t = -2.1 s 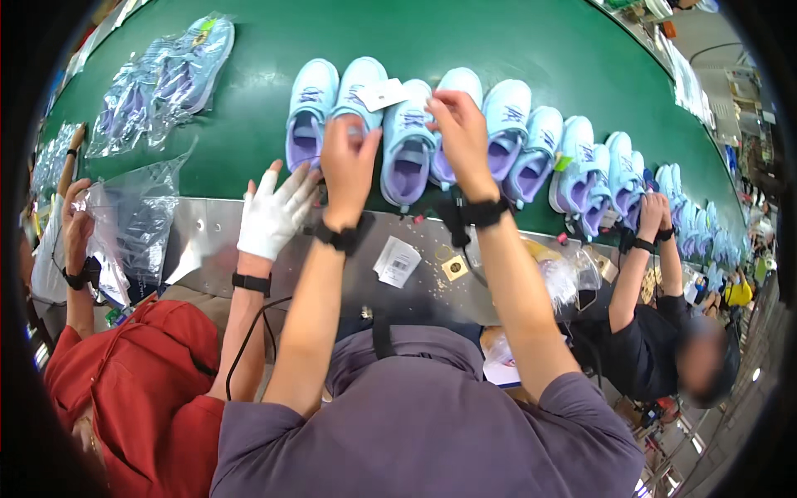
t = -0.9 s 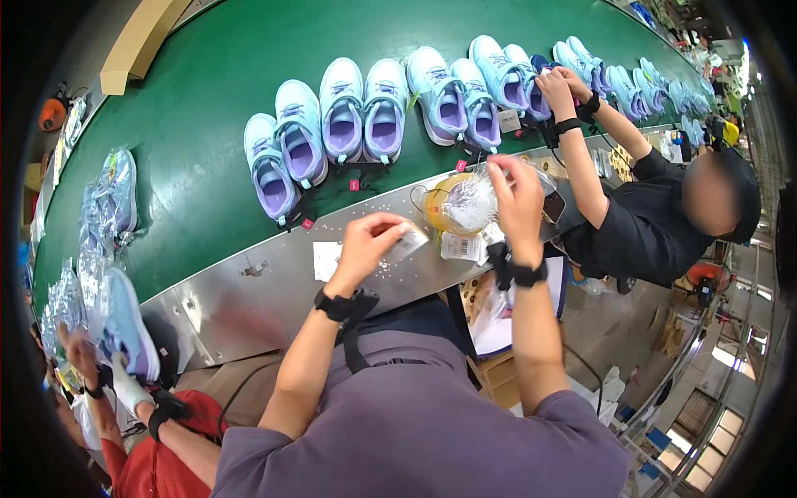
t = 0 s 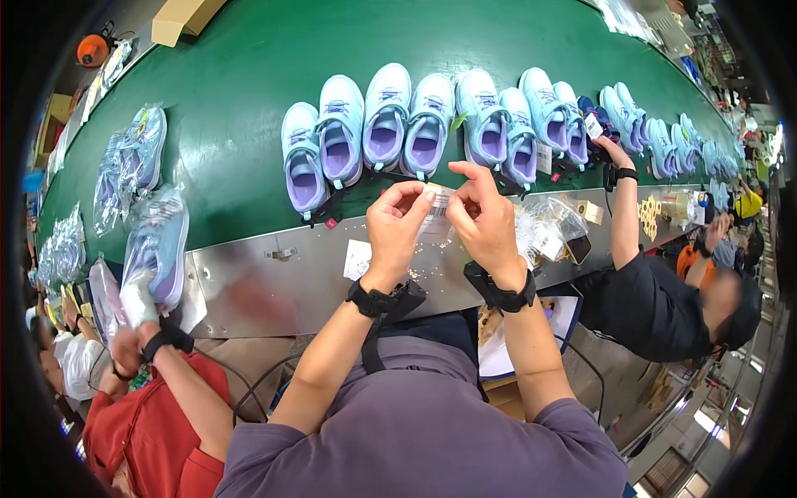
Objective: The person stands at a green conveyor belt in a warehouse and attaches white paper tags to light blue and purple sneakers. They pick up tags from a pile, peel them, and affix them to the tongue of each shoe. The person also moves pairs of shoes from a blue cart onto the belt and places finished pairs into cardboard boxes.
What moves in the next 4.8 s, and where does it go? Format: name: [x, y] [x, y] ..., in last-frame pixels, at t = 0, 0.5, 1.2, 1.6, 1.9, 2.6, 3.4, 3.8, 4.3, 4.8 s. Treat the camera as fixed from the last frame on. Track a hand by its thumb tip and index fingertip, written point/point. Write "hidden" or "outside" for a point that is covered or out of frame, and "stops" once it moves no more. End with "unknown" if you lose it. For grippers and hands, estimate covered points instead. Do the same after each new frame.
white barcode hang tag: [433, 205] [438, 181] hidden hidden hidden [346, 102] [346, 106] [456, 109] [779, 258] hidden
left hand: [429, 193]/[427, 185] [438, 189]/[436, 182] [336, 110]/[336, 104] [338, 115]/[339, 112] [340, 112]/[338, 112] [319, 107]/[322, 104] [327, 107]/[319, 98] [326, 114]/[319, 103] unknown
right hand: [454, 199]/[455, 170] [449, 185]/[447, 164] [379, 54]/[376, 51] [361, 109]/[361, 106] [350, 112]/[351, 109] [341, 91]/[336, 86] [334, 101]/[333, 97] [334, 107]/[338, 100] [768, 248]/[764, 236] outside

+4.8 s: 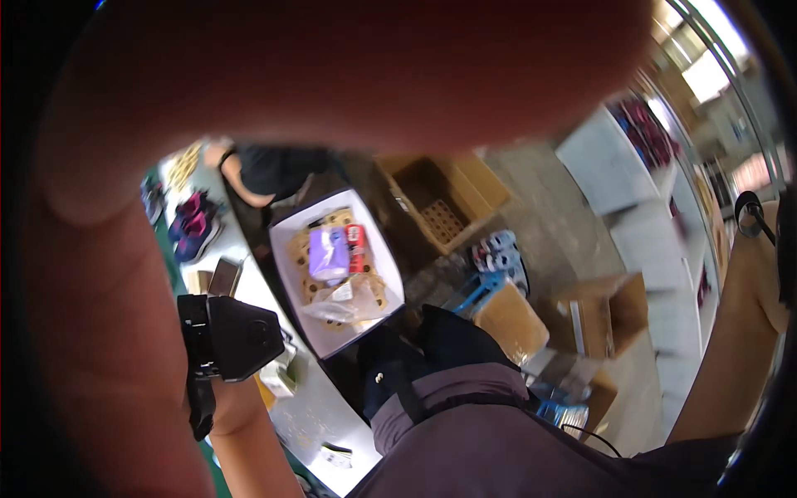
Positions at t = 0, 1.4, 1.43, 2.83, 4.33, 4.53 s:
pair of light blue and purple sneakers: hidden [543, 237] [543, 237] [510, 243] [117, 427] [145, 468]
pair of light blue and purple sneakers: hidden [533, 285] [533, 285] [519, 281] [156, 331] [139, 417]
right hand: [720, 88]/[704, 73] [519, 297]/[520, 297] [512, 297]/[515, 296] [525, 289]/[523, 277] [170, 316]/[169, 257] [174, 408]/[153, 387]

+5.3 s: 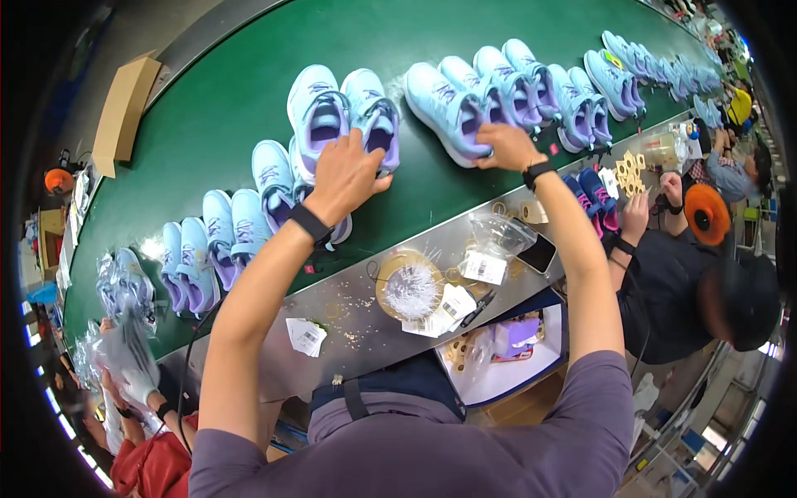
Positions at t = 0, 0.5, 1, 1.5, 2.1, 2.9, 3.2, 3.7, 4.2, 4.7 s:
pair of light blue and purple sneakers: [342, 118] [380, 140] stops
white barcode hang tag: hidden hidden hidden hidden hidden [331, 311] [333, 311] [341, 310] [406, 296] [460, 256]
bunch of brown cardboard tags: hidden hidden hidden hidden hidden [404, 330] [390, 289] [432, 284] stops
left hand: [390, 176]/[378, 158] [411, 161]/[408, 136] [160, 321]/[159, 299] [180, 284]/[179, 276] [122, 279]/[115, 253] [330, 306]/[317, 302] [326, 303]/[318, 299] [334, 302]/[338, 297] [403, 291]/[405, 280] [449, 254]/[449, 247]
right hand: [481, 159]/[482, 141] [484, 165]/[484, 143] [456, 354]/[455, 349] [488, 347]/[488, 337] [484, 332]/[490, 319] [409, 349]/[411, 327] [383, 300]/[394, 281] [397, 291]/[396, 283] [492, 207]/[491, 199] [548, 212]/[542, 203]

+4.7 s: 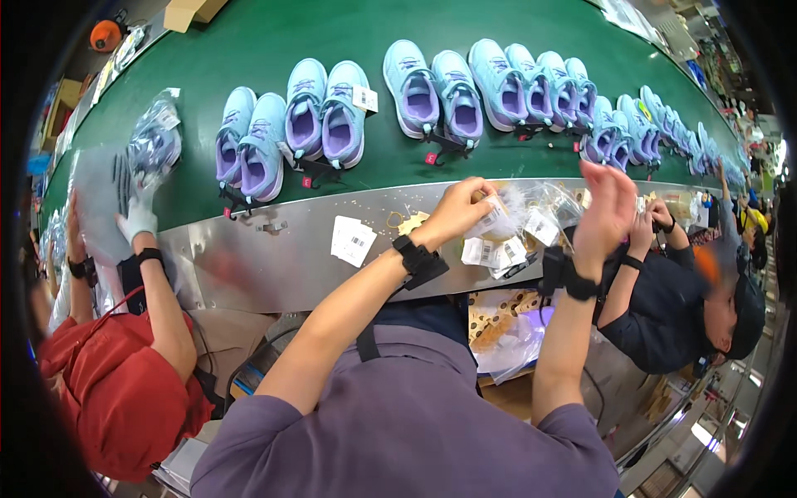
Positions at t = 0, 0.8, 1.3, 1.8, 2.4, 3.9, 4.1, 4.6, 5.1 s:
pair of light blue and purple sneakers: [432, 91] [432, 91] [432, 91] [430, 88] [422, 105] stops
white barcode hang tag: [496, 209] [477, 191] [484, 136] [515, 126] hidden [460, 99] [460, 100] [461, 105] [465, 106]
left hand: [487, 203]/[488, 197] [476, 181]/[471, 171] [503, 170]/[513, 159] [501, 153]/[478, 134] [441, 160]/[432, 143] [447, 82]/[450, 80] [454, 88]/[451, 76] [461, 94]/[455, 78] [458, 94]/[450, 74]
right hand: [601, 170]/[598, 162] [499, 185]/[505, 186] [521, 150]/[516, 144] [518, 117]/[517, 114] [484, 121]/[476, 117] [468, 82]/[461, 77] [465, 84]/[460, 77] [467, 89]/[462, 82] [474, 90]/[474, 84]

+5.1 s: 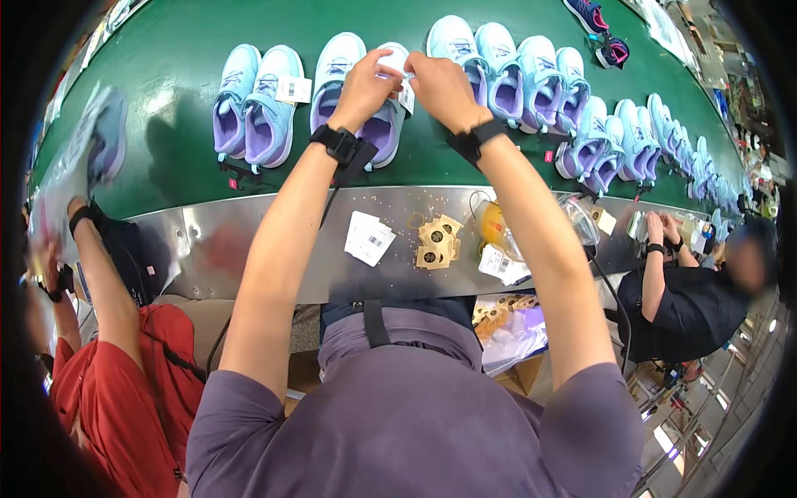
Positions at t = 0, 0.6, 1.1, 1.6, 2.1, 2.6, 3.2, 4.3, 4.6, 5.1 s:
white barcode hang tag: [370, 238] [379, 236] [385, 235] [462, 242] [573, 237] [570, 243] [563, 191] hidden hidden hidden
left hand: [399, 81]/[394, 56] [377, 230]/[365, 226] [382, 225]/[372, 221] [469, 234]/[468, 218] [572, 245]/[571, 240] [576, 240]/[573, 224] [563, 212]/[565, 206] [477, 80]/[478, 82] [484, 77]/[486, 78] [478, 77]/[477, 76]
right hand: [416, 78]/[417, 69] [440, 237]/[455, 227] [458, 237]/[461, 231] [540, 250]/[542, 243] [653, 254]/[652, 251] [588, 246]/[609, 222] [583, 194]/[586, 188] [496, 85]/[494, 83] [500, 90]/[496, 84] [491, 84]/[488, 78]

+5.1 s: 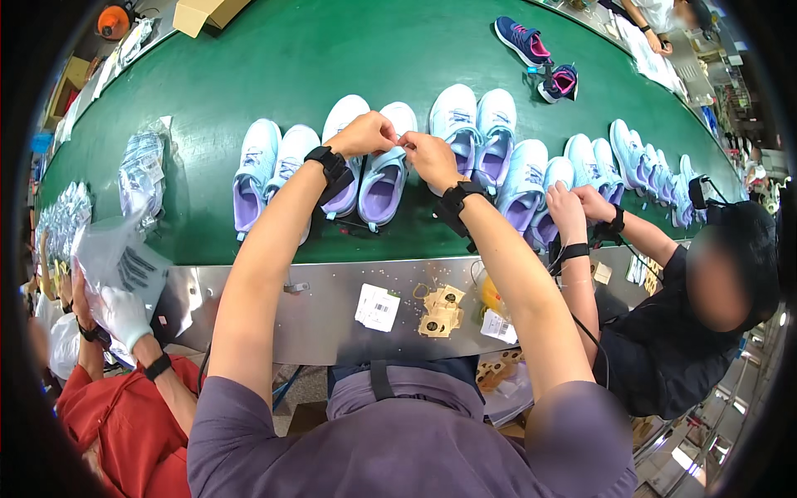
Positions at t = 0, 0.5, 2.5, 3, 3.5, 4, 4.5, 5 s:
white barcode hang tag: hidden [403, 137] [416, 152] stops
white barcode hang tag: [377, 308] [377, 308] [436, 312] [507, 341] [585, 329] [636, 311] [667, 321] [662, 291]
left hand: [389, 146]/[390, 145] [381, 122]/[390, 124] [408, 293]/[403, 292] [465, 311]/[466, 310] [529, 298]/[531, 286] [577, 285]/[579, 278] [579, 279]/[577, 268] [571, 271]/[576, 264]
right hand: [404, 152]/[404, 145] [418, 121]/[409, 122] [475, 317]/[478, 315] [505, 328]/[505, 323] [589, 281]/[591, 277] [645, 288]/[645, 274] [596, 284]/[608, 266] [591, 264]/[592, 253]

